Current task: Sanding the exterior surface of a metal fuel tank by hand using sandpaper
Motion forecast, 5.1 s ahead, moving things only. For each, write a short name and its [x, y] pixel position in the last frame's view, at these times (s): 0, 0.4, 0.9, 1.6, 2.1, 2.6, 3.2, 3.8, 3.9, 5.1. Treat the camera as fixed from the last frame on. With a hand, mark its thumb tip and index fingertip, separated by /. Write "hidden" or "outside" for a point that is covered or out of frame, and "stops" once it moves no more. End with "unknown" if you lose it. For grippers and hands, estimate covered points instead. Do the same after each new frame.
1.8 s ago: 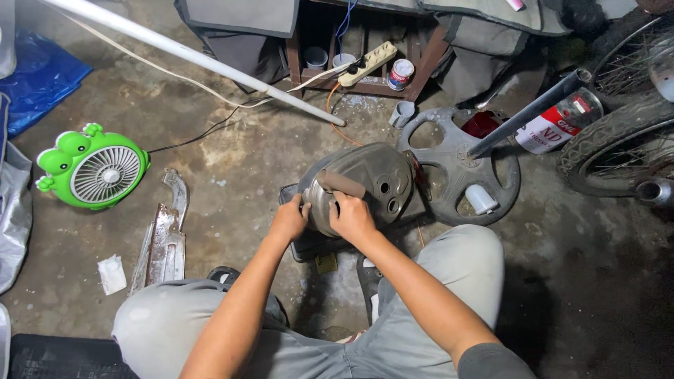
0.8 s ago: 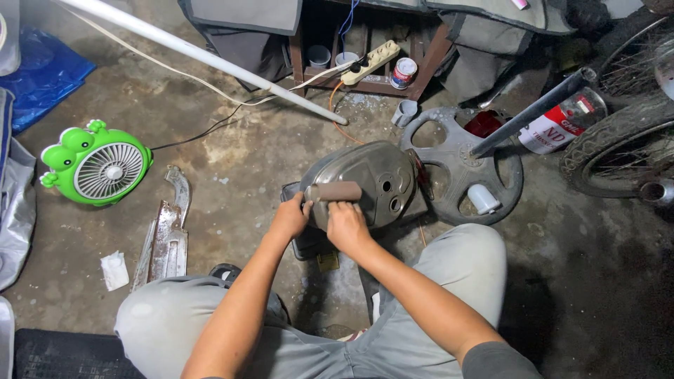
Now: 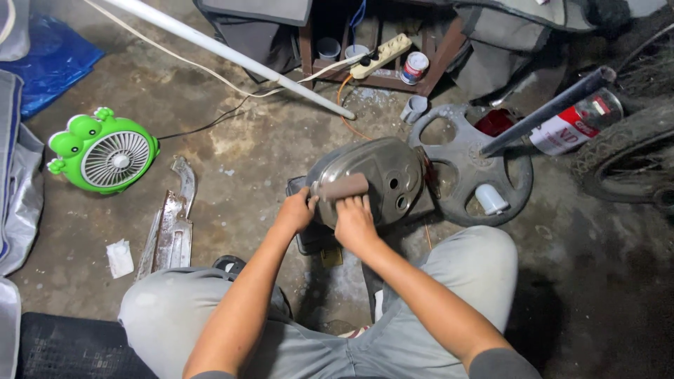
folded brown sandpaper: [343, 187] [338, 197] [346, 175] [348, 174] [341, 187] [352, 171] [348, 174] [340, 182] [352, 166] [343, 179]
right hand: [341, 217]/[339, 207] [335, 231]/[334, 220] [321, 222]/[342, 198] [316, 223]/[343, 201] [311, 231]/[338, 211] [326, 207]/[350, 198] [317, 212]/[343, 198] [313, 223]/[337, 203] [320, 205]/[345, 191] [325, 210]/[337, 203]

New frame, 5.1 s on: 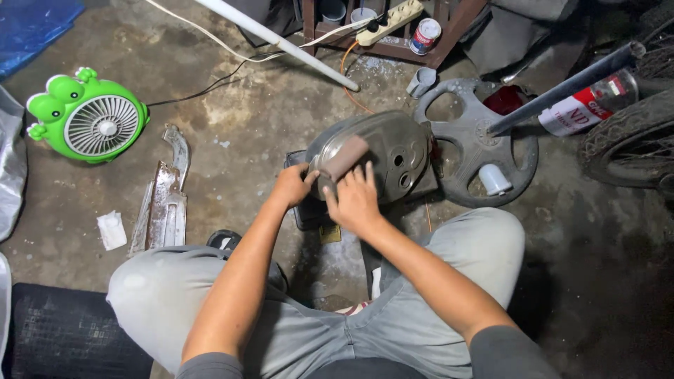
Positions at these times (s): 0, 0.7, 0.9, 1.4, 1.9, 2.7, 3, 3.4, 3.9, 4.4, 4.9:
folded brown sandpaper: [344, 158] [362, 136] [351, 150] [391, 132] [369, 144] [386, 134] [369, 140] [385, 135] [373, 147] [386, 135] [370, 142]
right hand: [325, 190]/[338, 183] [336, 166]/[348, 162] [320, 185]/[338, 165] [354, 146]/[373, 138] [333, 176]/[352, 162] [349, 152]/[367, 142] [336, 169]/[354, 155] [348, 157]/[366, 140] [334, 173]/[354, 154] [345, 156]/[368, 146] [334, 169]/[353, 158]

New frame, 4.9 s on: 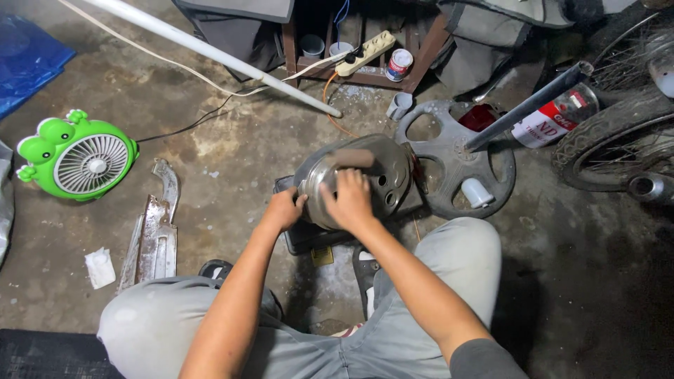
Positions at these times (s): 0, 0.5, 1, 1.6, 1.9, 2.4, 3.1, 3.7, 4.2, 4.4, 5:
folded brown sandpaper: [353, 159] [352, 157] [385, 148] [374, 166] [373, 173] [365, 176] [371, 178] [373, 174] [380, 174] [372, 183] [393, 172]
left hand: [304, 197]/[296, 196] [303, 196]/[297, 199] [301, 196]/[296, 199] [306, 202]/[304, 164] [332, 197]/[313, 163] [308, 195]/[314, 157] [330, 228]/[319, 163] [327, 223]/[319, 163] [326, 226]/[316, 164] stops
right hand: [320, 186]/[338, 174] [322, 187]/[339, 178] [378, 167]/[379, 147] [362, 194]/[371, 162] [336, 187]/[360, 164] [333, 187]/[353, 170] [341, 169]/[362, 164] [331, 163]/[362, 161] [344, 192]/[367, 166] [335, 195]/[357, 178] [356, 165]/[379, 160]

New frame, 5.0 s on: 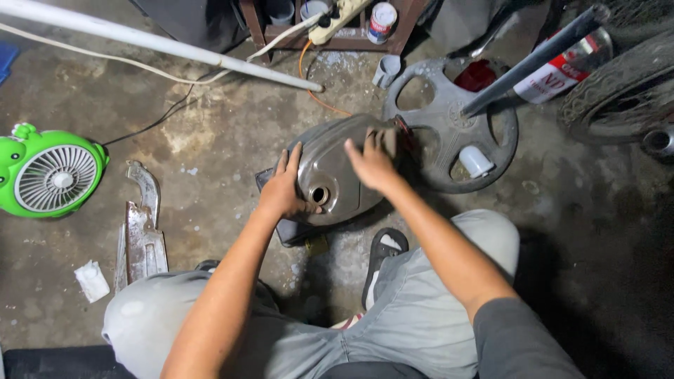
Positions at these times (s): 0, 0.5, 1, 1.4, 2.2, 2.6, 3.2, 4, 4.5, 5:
right hand: [341, 140]/[368, 130] [336, 144]/[363, 136] [335, 144]/[361, 137] [334, 150]/[360, 135] [351, 135]/[375, 127] [355, 138]/[376, 131] [346, 134]/[363, 134] [341, 145]/[365, 140] [343, 138]/[366, 133] [337, 144]/[358, 144]

